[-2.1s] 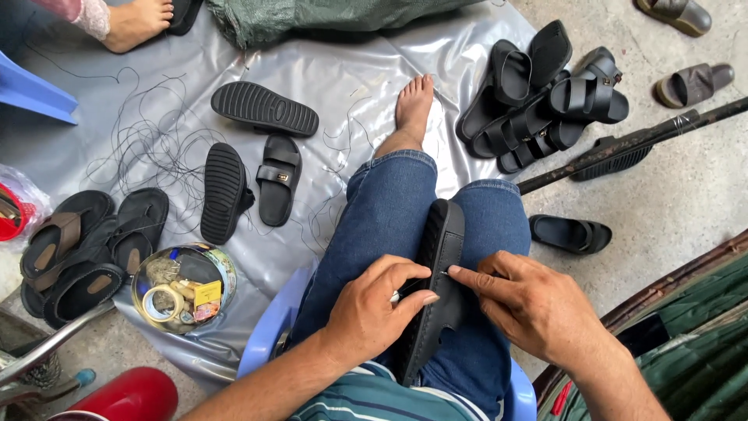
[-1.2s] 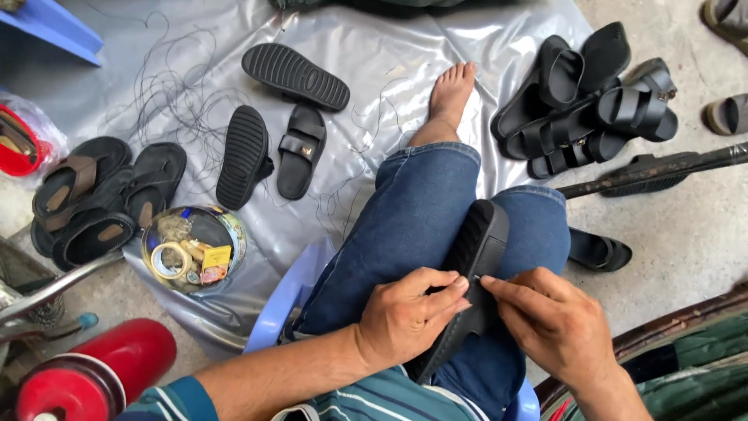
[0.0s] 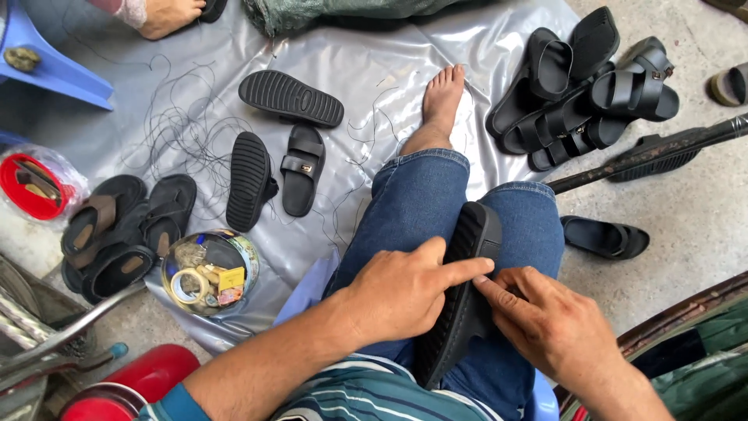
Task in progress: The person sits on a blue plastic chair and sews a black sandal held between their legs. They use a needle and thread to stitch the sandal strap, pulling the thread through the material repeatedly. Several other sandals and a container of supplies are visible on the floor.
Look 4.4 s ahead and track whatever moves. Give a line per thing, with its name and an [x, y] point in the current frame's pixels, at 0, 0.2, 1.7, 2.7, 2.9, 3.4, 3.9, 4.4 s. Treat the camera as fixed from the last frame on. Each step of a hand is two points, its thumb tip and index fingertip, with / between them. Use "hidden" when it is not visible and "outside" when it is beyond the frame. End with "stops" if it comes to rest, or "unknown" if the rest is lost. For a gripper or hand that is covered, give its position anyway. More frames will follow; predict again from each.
stitching awl needle: [493, 282] [499, 292] hidden [528, 266] [489, 281] [488, 277] [481, 274] [475, 270]
left hand: [439, 292]/[486, 259] [433, 285]/[484, 262] [437, 299]/[453, 267] [363, 215]/[361, 243] [448, 287]/[445, 266] [460, 297]/[455, 276] [461, 300]/[464, 277] [459, 298]/[462, 278]
right hand: [498, 309]/[479, 278] [523, 330]/[491, 280] [571, 286]/[583, 246] [545, 303]/[520, 260] [515, 306]/[484, 275] [517, 302]/[481, 268] [502, 300]/[479, 269] [487, 279]/[477, 271]

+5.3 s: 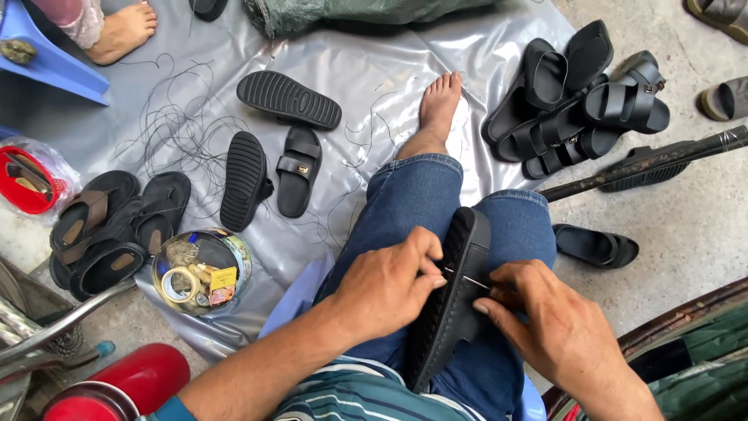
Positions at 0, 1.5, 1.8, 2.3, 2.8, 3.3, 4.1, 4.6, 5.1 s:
stitching awl needle: [489, 288] [519, 310] [499, 316] [499, 298] [499, 280] [504, 297] [480, 275] [478, 273] [475, 270]
black thread: [442, 268] [488, 294] [477, 296] [490, 288] [474, 272] hidden hidden hidden hidden
left hand: [439, 281]/[433, 256] [478, 296]/[492, 286] [465, 291]/[472, 287] [445, 311]/[449, 310] [429, 306]/[442, 328] [427, 290]/[460, 264] [455, 296]/[448, 269] [457, 296]/[456, 275] [458, 296]/[459, 276]
right hand: [482, 311]/[500, 284] [490, 305]/[493, 310] [470, 324]/[486, 346] [552, 301]/[571, 314] [480, 278]/[486, 270] [492, 287]/[482, 273] [514, 301]/[475, 265] [494, 307]/[478, 267] [492, 281]/[479, 274]

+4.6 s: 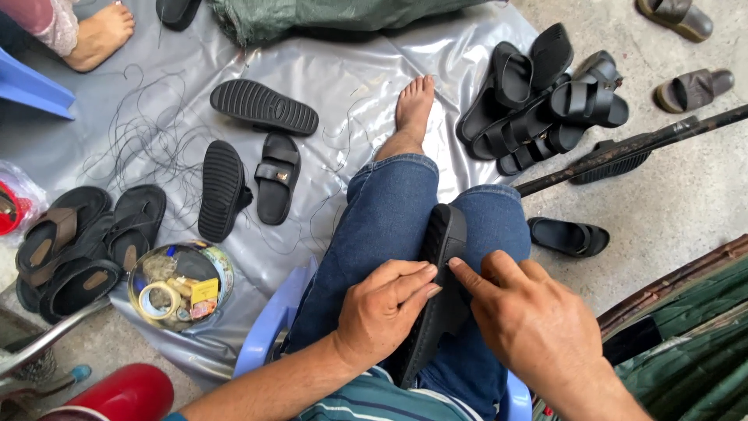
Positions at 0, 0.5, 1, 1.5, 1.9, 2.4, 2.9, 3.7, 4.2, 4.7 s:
stitching awl needle: [455, 266] [452, 264] [457, 268] [464, 270] [512, 273] [518, 286] [500, 276] [487, 273] [478, 271] [482, 275]
black thread: hidden hidden [418, 265] [432, 258] [471, 264] [486, 268] [469, 274] [471, 281] hidden hidden
left hand: [436, 290]/[434, 269] [437, 290]/[436, 270] [399, 287]/[400, 290] [420, 277]/[442, 244] [404, 269]/[452, 242] [469, 293]/[468, 253] [452, 270]/[459, 265] [429, 291]/[432, 289] [419, 318]/[434, 327] [404, 279]/[440, 250]
right hand: [472, 299]/[455, 260] [468, 274]/[456, 267] [466, 282]/[461, 272] [459, 283]/[466, 265] [528, 303]/[502, 255] [479, 281]/[480, 280] [475, 292]/[485, 289] [526, 270]/[522, 265] [462, 266]/[459, 258] [467, 262]/[458, 251]

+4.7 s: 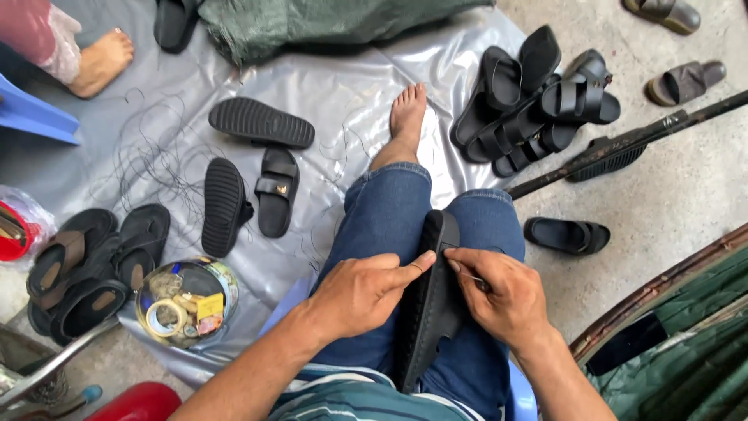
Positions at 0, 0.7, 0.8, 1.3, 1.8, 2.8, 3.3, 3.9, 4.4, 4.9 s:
stitching awl needle: [473, 277] [452, 265] [453, 265] [449, 263] [444, 261] hidden hidden [445, 262] [446, 263] [474, 279]
left hand: [399, 285]/[432, 255] [433, 289]/[422, 266] [431, 287]/[422, 264] [432, 284]/[429, 267] [428, 286]/[424, 267] [435, 294]/[426, 268] [428, 294]/[419, 267] [433, 302]/[428, 272] [413, 271]/[426, 266] [408, 268]/[453, 243]
right hand: [459, 266]/[450, 255] [482, 287]/[446, 258] [484, 286]/[446, 257] [470, 299]/[450, 261] [466, 273]/[444, 258] [476, 288]/[446, 259] [477, 287]/[442, 259] [464, 276]/[446, 259] [466, 284]/[445, 258] [497, 304]/[462, 261]

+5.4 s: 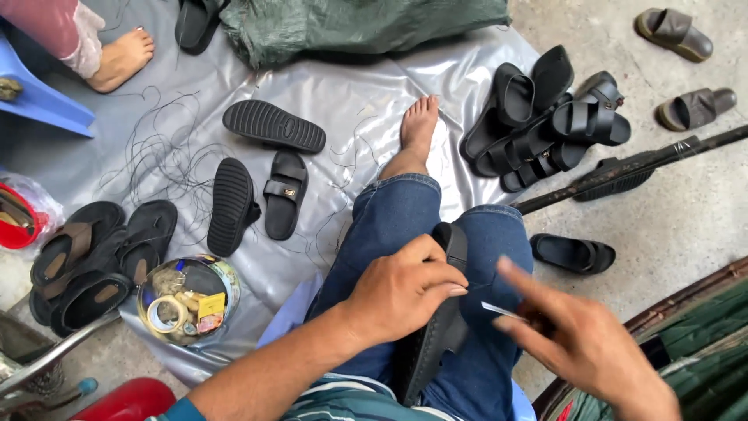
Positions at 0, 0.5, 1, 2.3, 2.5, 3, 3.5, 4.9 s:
black slide sandal: [432, 316] [442, 315] [439, 317] [432, 312] [433, 313] [434, 307] [427, 298] [436, 310]
stitching awl needle: [511, 313] [476, 297] [494, 286] [463, 269] [463, 271] [458, 267] [456, 263] [507, 293]
black thread: [475, 292] [457, 296] [456, 265] hidden hidden hidden [430, 269] [472, 277]
left hand: [459, 288]/[465, 284] [440, 323]/[441, 318] [413, 290]/[425, 275] [441, 295]/[434, 265] [441, 295]/[435, 268] [441, 292]/[439, 270] [412, 280]/[422, 272] [462, 273]/[457, 275]
right hand: [504, 333]/[499, 264] [464, 308]/[466, 303] [482, 287]/[482, 278] [492, 291]/[457, 263] [493, 290]/[456, 264] [480, 281]/[454, 261] [473, 280]/[460, 261] [477, 295]/[477, 249]

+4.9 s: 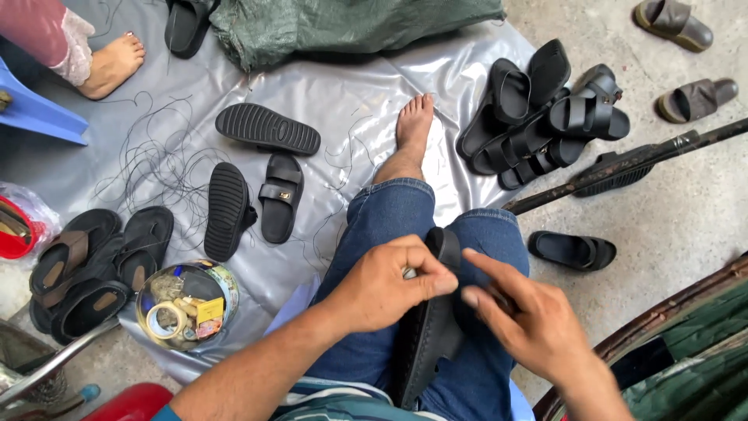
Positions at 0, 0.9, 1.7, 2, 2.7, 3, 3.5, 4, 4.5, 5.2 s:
stitching awl needle: [499, 299] [484, 291] [485, 297] [494, 274] [457, 269] [456, 271] [451, 268] [445, 265] [447, 264] hidden
black thread: [464, 284] [441, 282] [442, 273] [387, 250] hidden hidden hidden hidden [412, 275] [470, 267]
left hand: [452, 281]/[448, 282] [402, 287]/[415, 263] [405, 290]/[429, 263] [315, 230]/[320, 217] [434, 290]/[432, 271] [435, 293]/[432, 273] [436, 293]/[434, 273] [430, 290]/[428, 270] [380, 285]/[387, 288] [424, 271]/[451, 246]
right hand: [470, 302]/[468, 255] [470, 297]/[471, 280] [471, 295]/[458, 281] [516, 302]/[488, 266] [486, 290]/[452, 263] [487, 299]/[457, 266] [486, 303]/[456, 263] [465, 276]/[445, 260] [467, 283]/[451, 261] [541, 310]/[504, 256]

